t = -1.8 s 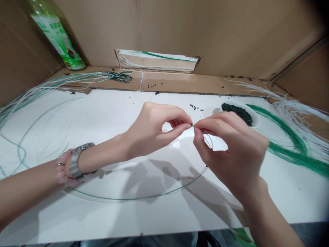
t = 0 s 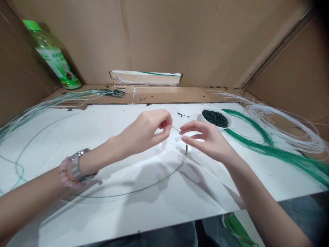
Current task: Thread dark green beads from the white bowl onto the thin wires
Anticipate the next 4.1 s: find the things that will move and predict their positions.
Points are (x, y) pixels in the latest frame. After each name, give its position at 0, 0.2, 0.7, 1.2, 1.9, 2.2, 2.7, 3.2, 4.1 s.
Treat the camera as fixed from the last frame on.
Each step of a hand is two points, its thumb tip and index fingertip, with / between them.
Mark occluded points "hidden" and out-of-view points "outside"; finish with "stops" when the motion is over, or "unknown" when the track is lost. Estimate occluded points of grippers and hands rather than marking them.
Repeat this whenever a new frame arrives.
pair of thin green and white wires: (152, 185) (162, 197) (168, 172) (177, 165) (172, 172) (138, 175) hidden hidden hidden
left hand: (167, 127)/(167, 132) (177, 131)/(176, 136) (198, 113)/(193, 117) (179, 112)/(180, 115) (177, 105)/(175, 108) (154, 73)/(156, 72) unknown
right hand: (182, 140)/(180, 135) (182, 133)/(181, 133) (207, 119)/(209, 120) (206, 121)/(207, 122) (197, 121)/(199, 123) (182, 66)/(181, 70) unknown

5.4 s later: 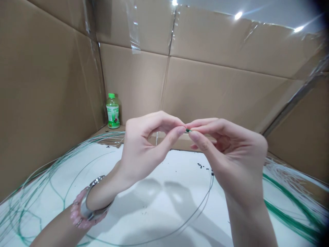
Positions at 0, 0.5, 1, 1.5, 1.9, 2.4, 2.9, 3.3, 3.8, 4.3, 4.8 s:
pair of thin green and white wires: (177, 229) (176, 230) (173, 225) (173, 235) (176, 235) hidden outside (238, 238) outside outside outside
dark green bead: (188, 130) (187, 130) (185, 130) (197, 145) (206, 156) (301, 179) (309, 178) (277, 158) hidden hidden hidden
dark green bead: hidden hidden hidden hidden hidden hidden hidden (199, 125) (206, 136) (212, 140) (214, 145)
left hand: (186, 129)/(188, 133) (184, 136)/(188, 135) (179, 129)/(181, 133) (176, 131)/(177, 137) (186, 137)/(186, 143) (200, 160)/(199, 156) unknown
right hand: (190, 133)/(191, 138) (189, 133)/(190, 137) (187, 134)/(189, 137) (185, 136)/(186, 137) (190, 143)/(189, 143) (266, 134)/(298, 142) (289, 133)/(303, 142) (257, 120)/(264, 129) (216, 146)/(221, 148) (211, 150)/(220, 156) (215, 150)/(217, 157)

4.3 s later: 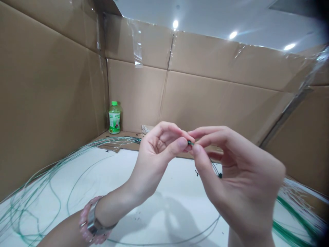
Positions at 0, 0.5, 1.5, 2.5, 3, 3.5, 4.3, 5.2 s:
pair of thin green and white wires: (193, 238) (199, 243) (191, 233) (188, 232) (189, 232) (179, 224) (175, 223) (173, 224)
left hand: (191, 138)/(184, 137) (189, 149)/(191, 142) (186, 141)/(191, 141) (190, 142)/(194, 144) (183, 145)/(196, 147) (185, 147)/(194, 147) (186, 158)/(188, 160) (181, 146)/(186, 147)
right hand: (192, 152)/(195, 156) (196, 152)/(195, 157) (192, 144)/(192, 147) (194, 145)/(193, 150) (194, 145)/(194, 152) (188, 148)/(200, 141) (185, 153)/(196, 151) (183, 143)/(186, 151)

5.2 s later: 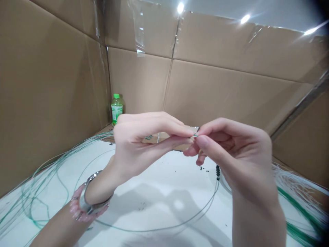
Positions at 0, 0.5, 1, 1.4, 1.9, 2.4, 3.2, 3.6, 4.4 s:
pair of thin green and white wires: (182, 224) (178, 224) (178, 223) (180, 225) (182, 228) (178, 227) (177, 227) (185, 246) outside
dark green bead: hidden (192, 141) (193, 138) (193, 136) (192, 136) (188, 136) (187, 133) (212, 169) (250, 226)
left hand: (190, 139)/(197, 140) (191, 142)/(198, 149) (191, 139)/(206, 139) (190, 138)/(202, 140) (189, 137)/(199, 141) (188, 136)/(195, 142) (185, 134)/(186, 146) (183, 143)/(181, 151) (201, 170)/(199, 166)
right hand: (193, 136)/(196, 144) (187, 142)/(195, 151) (194, 133)/(196, 141) (194, 135)/(195, 143) (193, 134)/(196, 146) (187, 138)/(192, 149) (185, 138)/(188, 139) (197, 170)/(195, 172) (250, 194)/(245, 198)

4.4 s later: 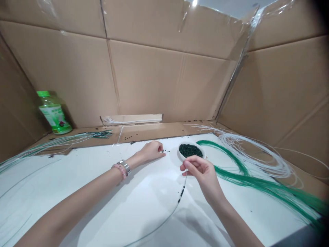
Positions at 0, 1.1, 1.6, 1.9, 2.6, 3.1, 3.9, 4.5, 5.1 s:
pair of thin green and white wires: (162, 224) (135, 241) (141, 244) (139, 243) (136, 245) (136, 244) (139, 244) (134, 245) (135, 246)
dark green bead: (184, 187) (175, 183) hidden hidden hidden hidden hidden hidden hidden
left hand: (164, 153)/(163, 149) (145, 159)/(145, 159) (124, 189)/(126, 189) (125, 189)/(124, 191) (123, 188)/(126, 191) (124, 188)/(126, 191) (128, 196)/(125, 193) (127, 192)/(127, 191) (127, 192)/(127, 192)
right hand: (183, 161)/(184, 166) (167, 161)/(170, 166) (125, 184)/(128, 191) (127, 187)/(129, 193) (127, 189)/(127, 197) (129, 191)/(128, 198) (132, 194)/(130, 201) (128, 191)/(127, 198) (126, 193)/(126, 199)

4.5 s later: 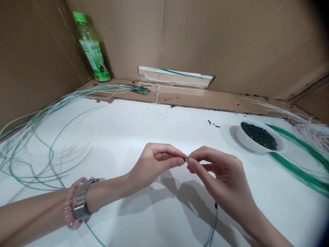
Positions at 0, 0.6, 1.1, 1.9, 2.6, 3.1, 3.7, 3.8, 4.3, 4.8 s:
pair of thin green and white wires: (213, 231) (215, 232) (215, 232) (213, 230) (212, 231) (212, 232) (211, 234) (211, 234) (214, 238) (210, 239)
dark green bead: (185, 159) (185, 160) (184, 159) (183, 158) (184, 157) (184, 158) (185, 159) (185, 160) (196, 168) (207, 176)
left hand: (186, 161)/(186, 159) (185, 160)/(186, 161) (184, 160)/(184, 163) (180, 159)/(183, 162) (182, 160)/(185, 161) (182, 161)/(184, 163) (181, 157)/(183, 159) (182, 158)/(182, 164) (181, 157)/(179, 170) (189, 142)/(186, 150)
right hand: (189, 161)/(188, 168) (186, 162)/(186, 168) (185, 162)/(188, 172) (184, 162)/(184, 158) (187, 161)/(190, 150) (186, 163)/(189, 148) (187, 161)/(189, 149) (186, 161)/(189, 149) (182, 162)/(185, 152) (195, 149)/(192, 150)

